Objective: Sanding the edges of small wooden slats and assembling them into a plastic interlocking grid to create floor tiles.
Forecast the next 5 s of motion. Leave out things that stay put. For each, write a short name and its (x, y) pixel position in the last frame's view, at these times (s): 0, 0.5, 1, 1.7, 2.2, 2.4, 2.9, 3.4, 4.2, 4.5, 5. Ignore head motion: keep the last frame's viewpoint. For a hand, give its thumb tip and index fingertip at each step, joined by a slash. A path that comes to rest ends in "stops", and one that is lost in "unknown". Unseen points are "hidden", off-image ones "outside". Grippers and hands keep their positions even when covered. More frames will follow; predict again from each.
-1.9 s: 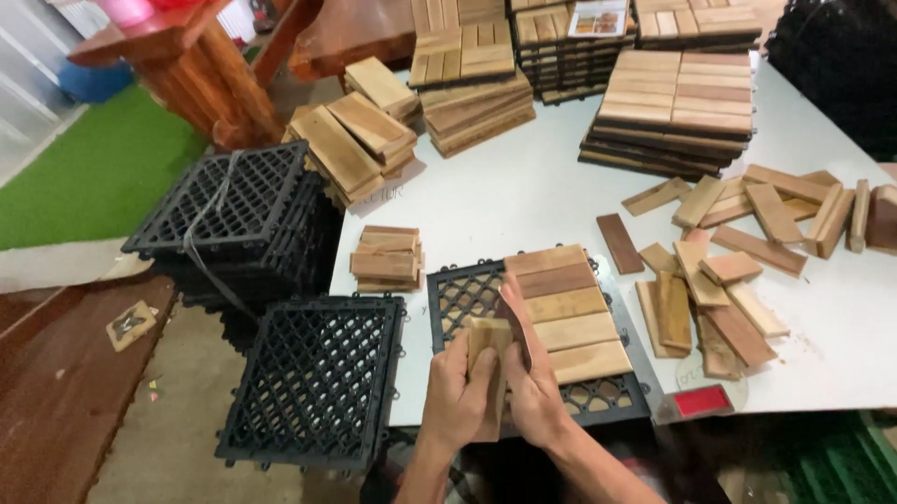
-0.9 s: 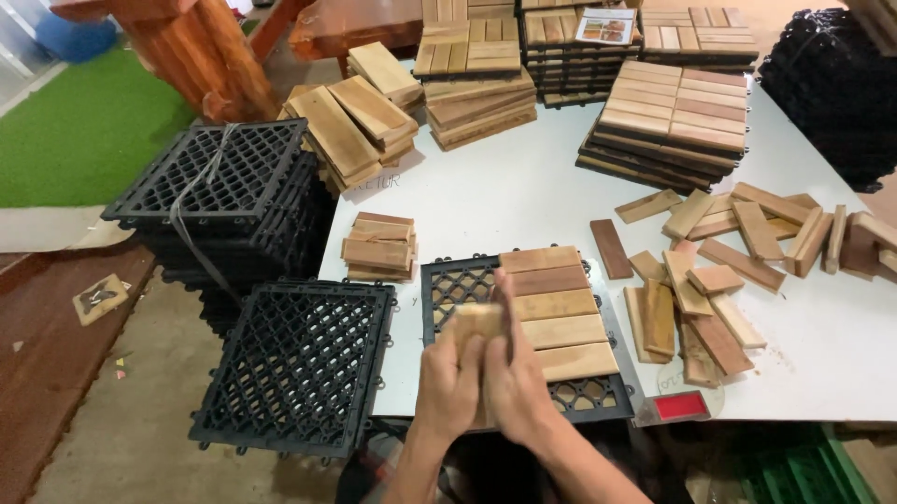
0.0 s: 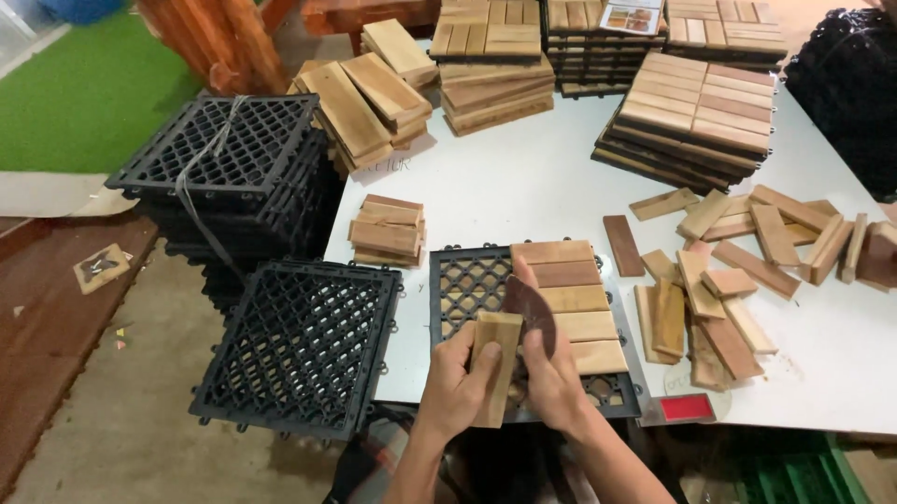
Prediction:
light wooden slat: (493, 368) (476, 370) (489, 375) (486, 374) (482, 397) (481, 394) (476, 396) (477, 389) (468, 369) (466, 345) (588, 396)
dark red sandpaper disc: (530, 314) (542, 346) (539, 358) (528, 345) (526, 335) (523, 347) (519, 359) (531, 360) (514, 318) (463, 284) (463, 284)
left hand: (497, 340)/(500, 354) (474, 334)/(497, 310) (491, 351)/(502, 347) (493, 341)/(498, 342) (492, 351)/(493, 369) (486, 346)/(487, 364) (472, 340)/(483, 362) (475, 338)/(482, 363) (471, 323)/(478, 315) (441, 315)/(434, 287) (553, 421)/(537, 380)
right hand: (533, 330)/(517, 262) (566, 343)/(535, 312) (543, 351)/(518, 313) (528, 320)/(520, 319) (517, 315)/(517, 327) (513, 333)/(520, 353) (506, 345)/(513, 355) (526, 340)/(530, 356) (512, 307)/(523, 314) (499, 349)/(496, 322) (615, 421)/(616, 373)

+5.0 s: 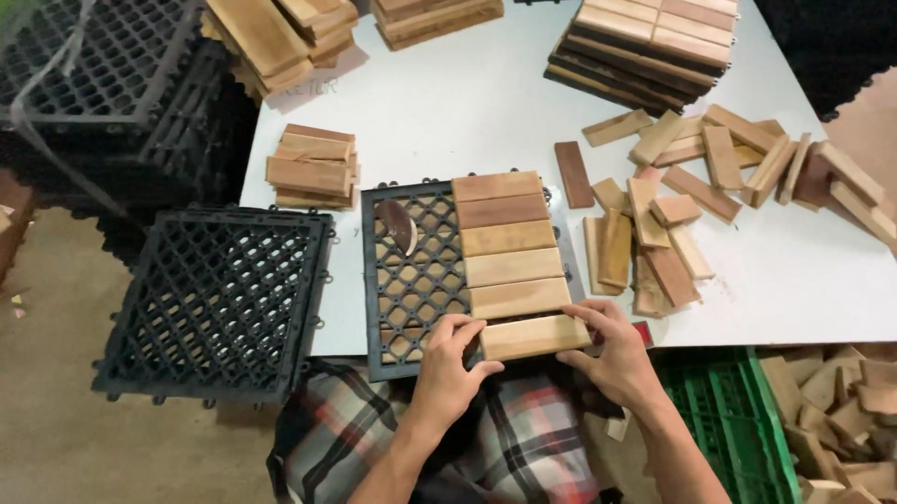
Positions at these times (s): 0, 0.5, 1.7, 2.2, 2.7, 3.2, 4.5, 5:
pale wooden slat: (691, 252) (691, 252) (691, 252) (691, 252) (691, 252) (691, 252) (701, 233) (503, 233)
left hand: (499, 364)/(483, 323) (492, 356)/(475, 317) (529, 243)/(498, 196) (526, 238)/(504, 198) (522, 241)/(501, 201) (527, 236)/(507, 196) (665, 240)/(609, 214) (460, 251)/(435, 204)
right hand: (561, 358)/(563, 310) (563, 343)/(576, 310) (520, 291)/(533, 249) (516, 286)/(529, 244) (513, 289)/(530, 248) (517, 288)/(531, 244) (704, 268)/(748, 241) (544, 265)/(577, 207)

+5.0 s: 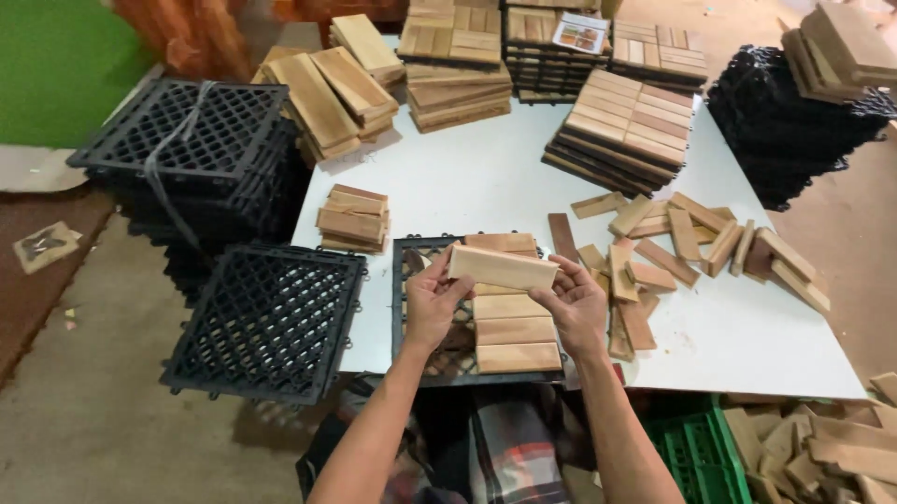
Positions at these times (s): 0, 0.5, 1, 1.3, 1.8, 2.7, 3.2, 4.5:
dark red sandpaper disc: (416, 263) (416, 263) (416, 263) (416, 263) (416, 263) (416, 263) (444, 259) hidden
pale wooden slat: (502, 269) (438, 350) (436, 359) (438, 356) (437, 357) (403, 311) (413, 319) (447, 316)
left hand: (471, 279)/(455, 246) (420, 360)/(394, 345) (415, 380)/(391, 343) (420, 383)/(398, 337) (420, 385)/(402, 345) (402, 312)/(399, 301) (405, 313)/(414, 307) (451, 314)/(454, 302)
right hand: (530, 294)/(555, 255) (466, 352)/(477, 329) (469, 381)/(471, 342) (473, 380)/(475, 332) (474, 376)/(473, 343) (429, 315)/(442, 297) (438, 273)/(443, 276) (456, 273)/(447, 269)

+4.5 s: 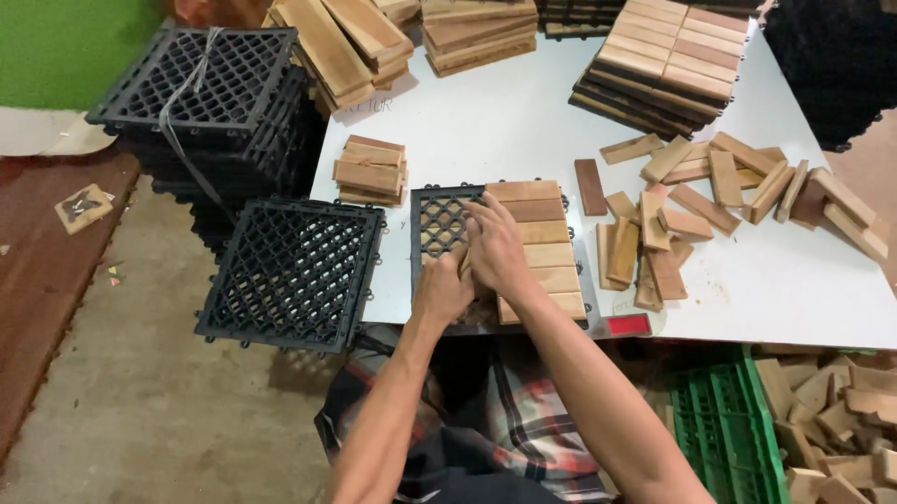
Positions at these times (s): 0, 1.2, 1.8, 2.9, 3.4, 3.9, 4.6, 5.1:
dark red sandpaper disc: hidden hidden hidden hidden hidden (520, 207) (514, 233) (528, 239)
pale wooden slat: (464, 266) (461, 267) (477, 273) (483, 273) (486, 266) (496, 259) (482, 268) (472, 259)
left hand: (468, 264)/(472, 252) (468, 272)/(467, 272) (484, 282)/(480, 271) (485, 284)/(483, 271) (489, 276)/(486, 264) (492, 272)/(493, 262) (490, 261)/(475, 219) (477, 262)/(471, 245)
right hand: (473, 222)/(464, 217) (466, 222)/(472, 196) (476, 218)/(469, 206) (487, 213)/(477, 211) (487, 208)/(476, 215) (510, 196)/(499, 213) (503, 232)/(499, 208) (515, 233)/(518, 204)

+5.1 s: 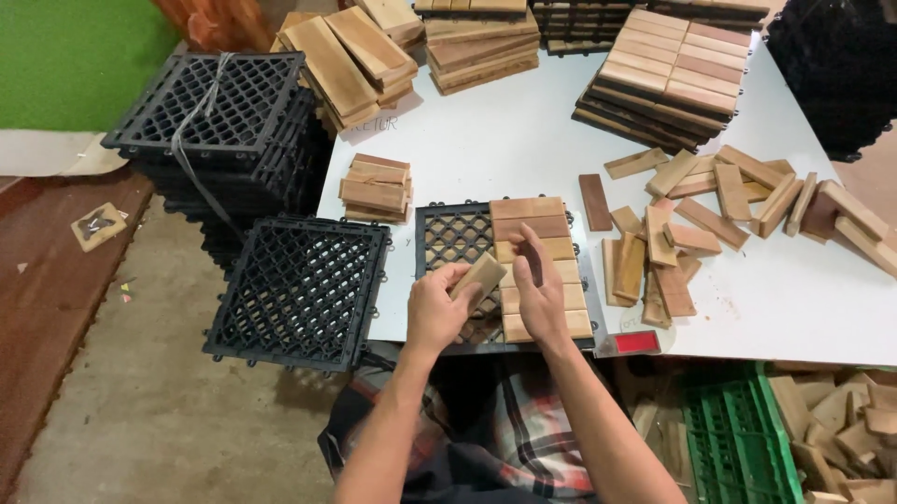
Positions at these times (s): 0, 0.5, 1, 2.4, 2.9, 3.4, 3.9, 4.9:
dark red sandpaper disc: (531, 262) (516, 239) (527, 242) hidden (528, 272) (563, 253) (561, 251) (535, 291)
pale wooden slat: (476, 281) (477, 276) (465, 274) (471, 297) (504, 279) (525, 274) (527, 296) (489, 306)
left hand: (481, 285)/(475, 268) (480, 286)/(478, 270) (473, 281)/(464, 267) (482, 295)/(481, 284) (494, 276)/(507, 238) (524, 254)/(516, 206) (541, 273)/(546, 232) (498, 269)/(496, 243)
right hand: (518, 257)/(520, 227) (508, 233)/(514, 216) (520, 238)/(510, 215) (496, 267)/(479, 249) (523, 264)/(511, 238) (577, 235)/(539, 219) (556, 244)/(546, 213) (550, 299)/(531, 322)

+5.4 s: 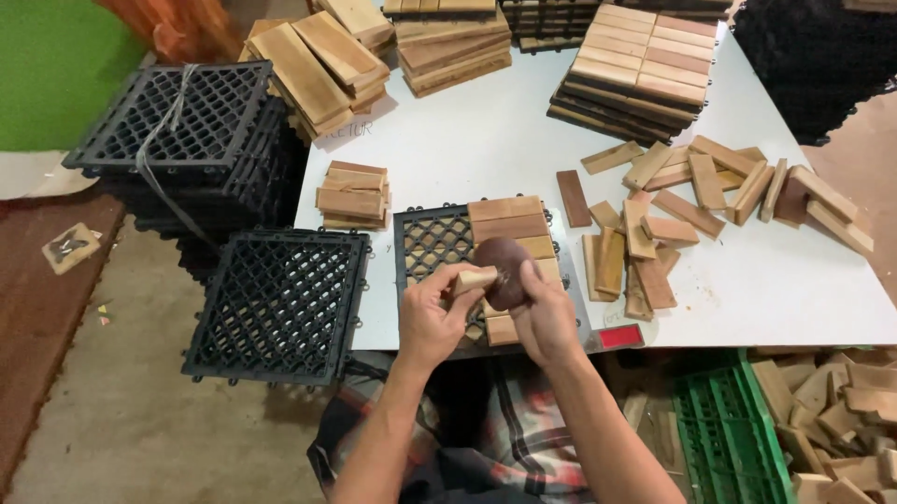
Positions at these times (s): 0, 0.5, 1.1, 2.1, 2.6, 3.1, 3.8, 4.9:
dark red sandpaper disc: (502, 272) (491, 293) (488, 301) (450, 310) (522, 255) (459, 278) (467, 282) (506, 247)
pale wooden slat: (471, 287) (462, 283) (457, 306) (413, 278) (463, 297) (451, 302) (456, 308) (469, 311)
left hand: (478, 286)/(480, 275) (475, 280)/(471, 266) (466, 279)/(462, 266) (392, 243)/(393, 240) (457, 305)/(434, 300) (463, 312)/(469, 299) (467, 320)/(456, 311) (477, 321)/(470, 315)
right hand: (525, 258)/(498, 251) (498, 289)/(479, 332) (486, 299)/(464, 291) (451, 322)/(434, 289) (537, 266)/(523, 246) (461, 294)/(449, 256) (467, 288)/(457, 257) (509, 233)/(485, 226)

